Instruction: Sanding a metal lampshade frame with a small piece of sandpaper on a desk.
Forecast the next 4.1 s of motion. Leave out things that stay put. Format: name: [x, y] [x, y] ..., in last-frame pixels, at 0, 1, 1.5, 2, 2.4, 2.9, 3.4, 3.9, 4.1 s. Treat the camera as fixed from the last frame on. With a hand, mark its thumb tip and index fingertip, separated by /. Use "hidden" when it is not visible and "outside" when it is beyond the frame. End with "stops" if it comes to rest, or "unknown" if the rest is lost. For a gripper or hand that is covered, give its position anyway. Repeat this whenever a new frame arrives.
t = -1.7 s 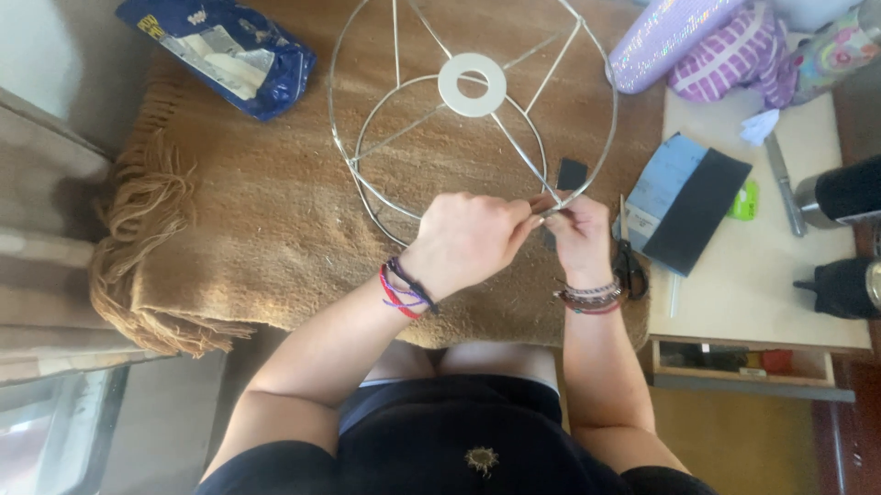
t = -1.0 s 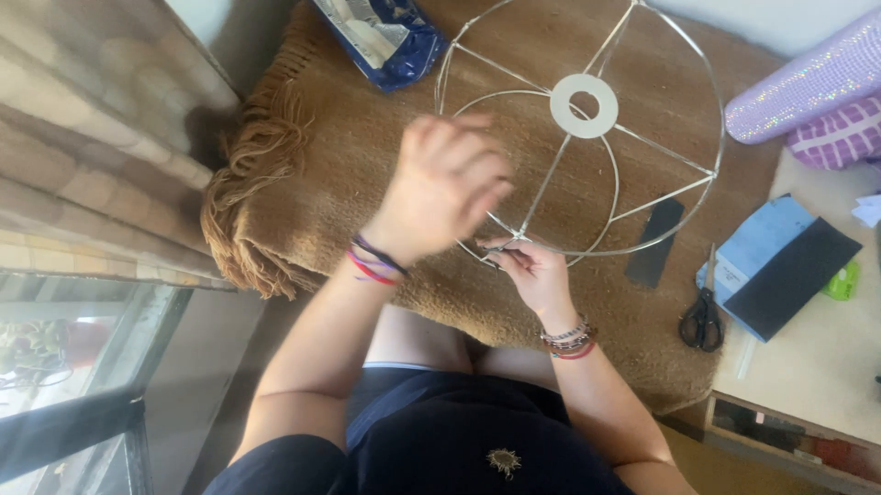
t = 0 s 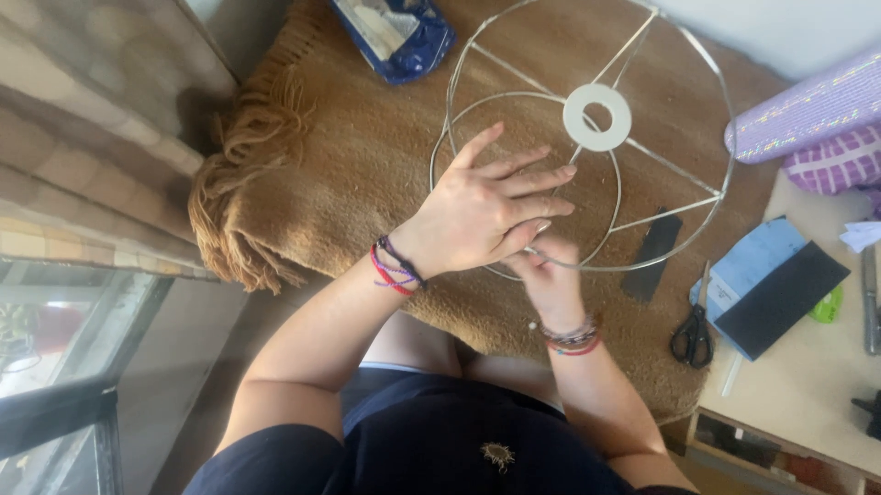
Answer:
metal wire lampshade frame: [567, 148] [572, 150] [570, 142] [562, 140] [559, 140] [559, 143] [560, 138] [569, 117] [569, 124]
left hand: [546, 227]/[572, 210] [548, 220]/[565, 208] [544, 251]/[563, 221] [597, 255]/[606, 232] [603, 273]/[597, 248] [606, 270]/[596, 246] [601, 269]/[595, 243] [642, 233]/[628, 196] [662, 156]/[667, 99]
right hand: [498, 251]/[521, 261] [490, 256]/[492, 257] [511, 253]/[510, 244] [555, 265]/[558, 265] [559, 266]/[559, 271] [553, 263]/[553, 266] [551, 263]/[550, 266] [558, 258]/[564, 254] [574, 252]/[580, 246]

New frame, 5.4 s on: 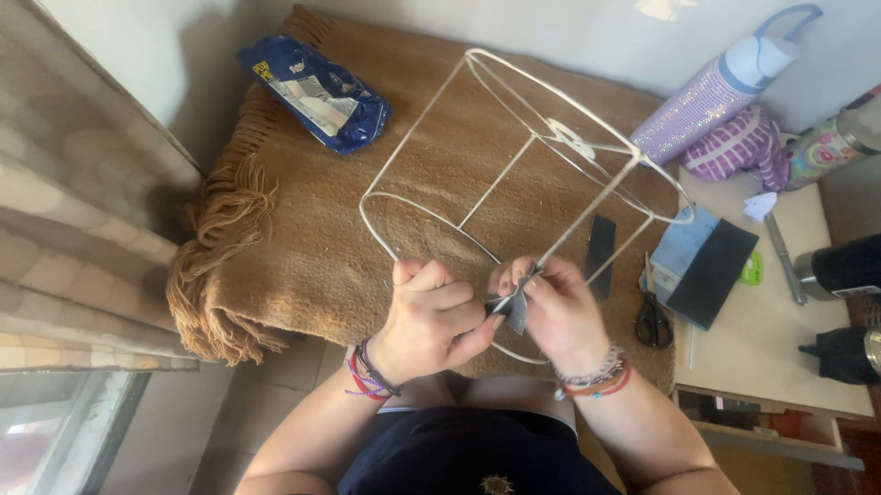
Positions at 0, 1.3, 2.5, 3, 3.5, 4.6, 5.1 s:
metal wire lampshade frame: [516, 203] [520, 178] [524, 175] [535, 165] [535, 161] [551, 176] [552, 178]
small folded piece of sandpaper: [515, 302] [532, 243] [595, 222] [557, 219] [563, 198] [597, 209] [601, 204]
left hand: [497, 315]/[465, 328] [522, 324]/[483, 294] [526, 304]/[489, 275] [536, 294]/[502, 269] [544, 291]/[504, 269] [552, 303]/[515, 274] [549, 305]/[511, 281]
right hand: [519, 267]/[516, 279] [544, 225]/[543, 234] [607, 217]/[616, 214] [532, 274]/[510, 253] [570, 234]/[544, 205] [569, 241]/[557, 231] [581, 239]/[567, 233]

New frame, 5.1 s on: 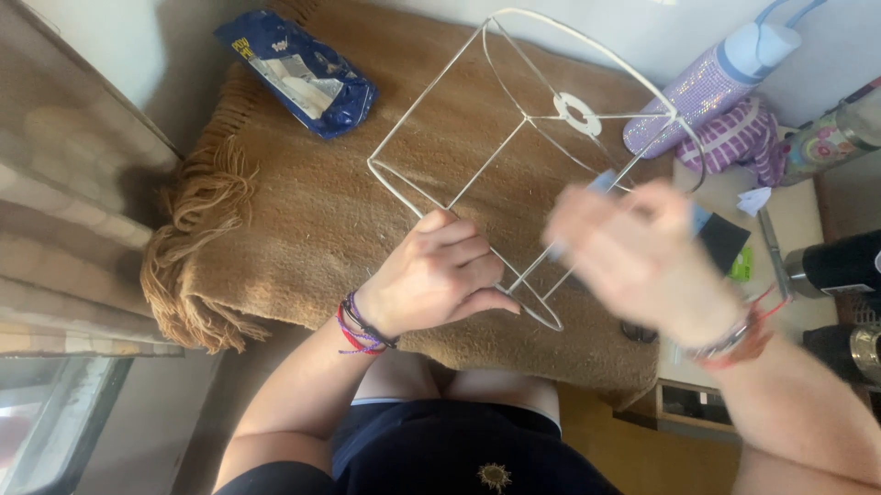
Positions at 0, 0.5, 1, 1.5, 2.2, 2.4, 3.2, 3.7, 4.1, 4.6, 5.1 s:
metal wire lampshade frame: [531, 175] [500, 169] [506, 191] [504, 200] [523, 203] [521, 193] [479, 126] [474, 125] [477, 133] [480, 136] [473, 138]
small folded piece of sandpaper: [584, 203] [659, 237] [583, 287] [579, 304] [552, 303] [568, 283] [634, 232] [496, 220] [507, 237] [513, 246] [521, 243]
left hand: [524, 308]/[486, 281] [470, 302]/[431, 280] [456, 316]/[430, 287] [456, 342]/[434, 306] [528, 95]/[536, 149] [471, 214]/[471, 221] [496, 240]/[493, 220] [494, 251]/[478, 250] [491, 255]/[482, 267] [495, 268]/[484, 282] [495, 263]/[489, 272]
right hand: [561, 239]/[548, 233] [669, 242]/[663, 215] [584, 291]/[576, 278] [580, 301]/[570, 292] [566, 293]/[551, 286] [587, 277]/[570, 267] [653, 237]/[645, 216] [495, 232]/[482, 219] [504, 249]/[488, 243] [510, 259]/[491, 256] [583, 229]/[564, 218]

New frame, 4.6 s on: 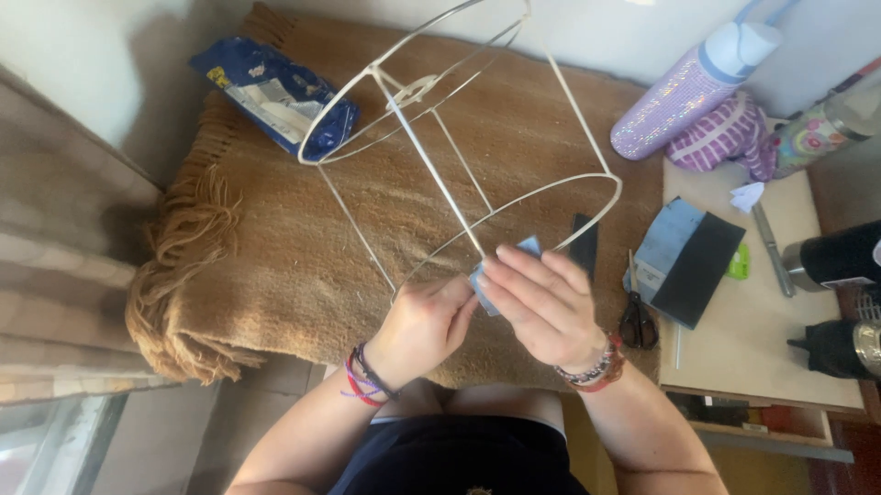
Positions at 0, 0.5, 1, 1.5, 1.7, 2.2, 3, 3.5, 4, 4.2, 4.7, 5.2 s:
metal wire lampshade frame: [458, 159] [451, 162] [443, 163] [452, 165] [455, 164] [469, 167] [470, 172] [466, 168] [460, 166] [460, 170] [467, 176] [466, 166]
small folded piece of sandpaper: [498, 272] [509, 265] [478, 278] [518, 235] [583, 221] [532, 270] [526, 285] [519, 281] [497, 281] [559, 240] [586, 242] [561, 251]
left hand: [482, 295]/[472, 308] [481, 290]/[476, 299] [467, 278]/[467, 287] [470, 281]/[465, 293] [472, 287]/[476, 294] [470, 309]/[471, 311] [469, 315]/[473, 315] [458, 311]/[464, 309] [448, 304]/[452, 305] [454, 305]/[459, 305] [459, 312]/[463, 313] [456, 315]/[460, 315]
right hand: [497, 286]/[477, 284] [571, 248]/[551, 238] [585, 233]/[563, 222] [532, 255]/[513, 240] [584, 247]/[557, 235] [548, 283]/[526, 278] [547, 308]/[520, 292] [547, 302]/[528, 278] [589, 266]/[564, 252] [551, 269]/[539, 253] [590, 278]/[563, 251] [584, 273]/[563, 251]

